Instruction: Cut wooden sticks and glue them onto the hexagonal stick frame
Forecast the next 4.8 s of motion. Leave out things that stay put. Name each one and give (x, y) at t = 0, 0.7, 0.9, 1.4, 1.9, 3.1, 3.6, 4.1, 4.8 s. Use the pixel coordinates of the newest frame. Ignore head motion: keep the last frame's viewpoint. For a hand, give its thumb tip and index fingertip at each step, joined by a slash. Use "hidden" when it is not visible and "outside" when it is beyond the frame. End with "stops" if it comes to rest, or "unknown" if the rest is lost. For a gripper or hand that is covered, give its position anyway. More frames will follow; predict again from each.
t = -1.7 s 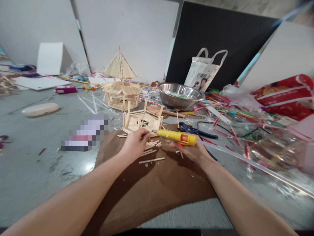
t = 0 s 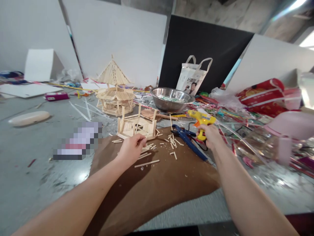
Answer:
yellow hot glue gun: (203, 119) (168, 110) (165, 114) (164, 118) stops
short wooden stick: (146, 139) (147, 138) (148, 137) (149, 139) (150, 139) (150, 139) (152, 142) (153, 143) (153, 145)
short wooden stick: hidden hidden hidden hidden (166, 140) (160, 139) (157, 142) (155, 144) (155, 145)
left hand: (145, 140)/(145, 146) (147, 140)/(146, 146) (146, 140)/(147, 146) (148, 143)/(148, 148) (148, 143)/(148, 148) (149, 143)/(149, 148) (150, 145)/(150, 149) (150, 147)/(151, 150) (151, 148)/(151, 151)
right hand: (196, 125)/(199, 126) (167, 112)/(170, 115) (164, 113)/(169, 116) (174, 134)/(172, 135) (169, 139)/(166, 140) (162, 139)/(161, 139) (158, 143)/(160, 131) (156, 146)/(160, 128) (156, 145)/(167, 124)

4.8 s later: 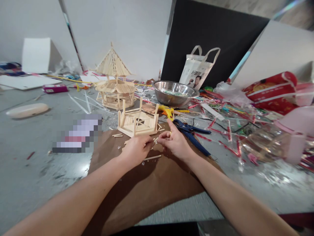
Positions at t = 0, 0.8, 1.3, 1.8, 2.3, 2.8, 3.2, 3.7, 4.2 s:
short wooden stick: (155, 140) (156, 139) (156, 140) (156, 140) (156, 137) (158, 137) (156, 137) (163, 130) (156, 135)
short wooden stick: (156, 140) (157, 140) (157, 140) (157, 140) (157, 138) (159, 137) (157, 137) (163, 131) (157, 136)
left hand: (153, 143)/(152, 146) (154, 143)/(155, 147) (155, 143)/(156, 148) (155, 143)/(156, 148) (156, 142)/(156, 148) (157, 144)/(157, 147) (158, 141)/(157, 146) (157, 140)/(155, 139) (157, 140)/(155, 146)
right hand: (158, 140)/(170, 118) (158, 141)/(156, 136) (157, 141)/(158, 140) (157, 142)/(158, 141) (156, 142)/(157, 139) (158, 139)/(159, 139) (158, 140)/(155, 139) (167, 132)/(164, 131) (160, 140)/(154, 136)

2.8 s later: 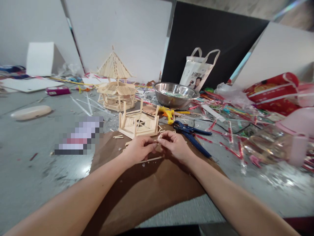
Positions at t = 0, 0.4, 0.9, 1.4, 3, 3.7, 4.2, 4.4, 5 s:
yellow hot glue gun: (168, 113) (168, 113) (168, 113) (168, 113) hidden (186, 116) (173, 130) (171, 130) (170, 131)
short wooden stick: (159, 138) (157, 138) (163, 131) (157, 137) (160, 145) (154, 138) (142, 137) stops
short wooden stick: (160, 138) (158, 139) (164, 133) (158, 137) (161, 146) (155, 138) (143, 137) stops
left hand: (158, 145)/(158, 148) (158, 142)/(157, 148) (158, 142)/(156, 140) (157, 141)/(155, 148) (158, 147)/(159, 149) (153, 142)/(153, 145) (140, 137)/(139, 140) (141, 138)/(141, 140) (141, 139)/(141, 140)
right hand: (158, 140)/(160, 140) (158, 141)/(156, 141) (167, 134)/(164, 132) (160, 142)/(155, 138) unknown

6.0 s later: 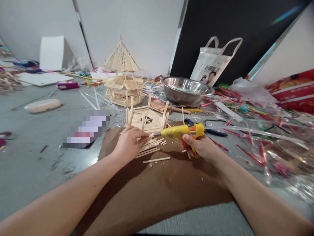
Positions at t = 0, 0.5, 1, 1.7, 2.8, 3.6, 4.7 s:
yellow hot glue gun: (184, 132) (184, 132) (184, 131) (185, 131) (185, 131) (193, 120) (172, 108)
right hand: (181, 135)/(184, 142) (182, 135)/(185, 142) (182, 134)/(184, 142) (184, 134)/(185, 143) (184, 134)/(186, 143) (189, 122)/(187, 129) (171, 104)/(175, 110)

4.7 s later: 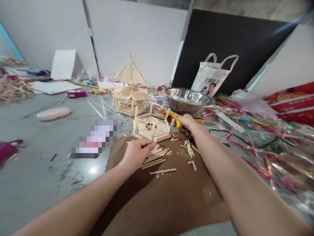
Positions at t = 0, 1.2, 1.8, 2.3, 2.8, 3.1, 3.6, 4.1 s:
short wooden stick: (155, 140) (158, 143) (152, 135) stops
short wooden stick: (156, 141) (159, 144) (153, 135) stops
left hand: (156, 144)/(156, 146) (159, 148)/(159, 154) (150, 144)/(150, 142) (146, 145)/(150, 137) (145, 146)/(151, 137) stops
right hand: (174, 115)/(178, 120) (159, 146)/(159, 145) (163, 143)/(163, 141) (162, 142)/(161, 141) (160, 140)/(158, 139) (162, 137)/(161, 136) (159, 138)/(159, 137) (158, 139)/(158, 139)

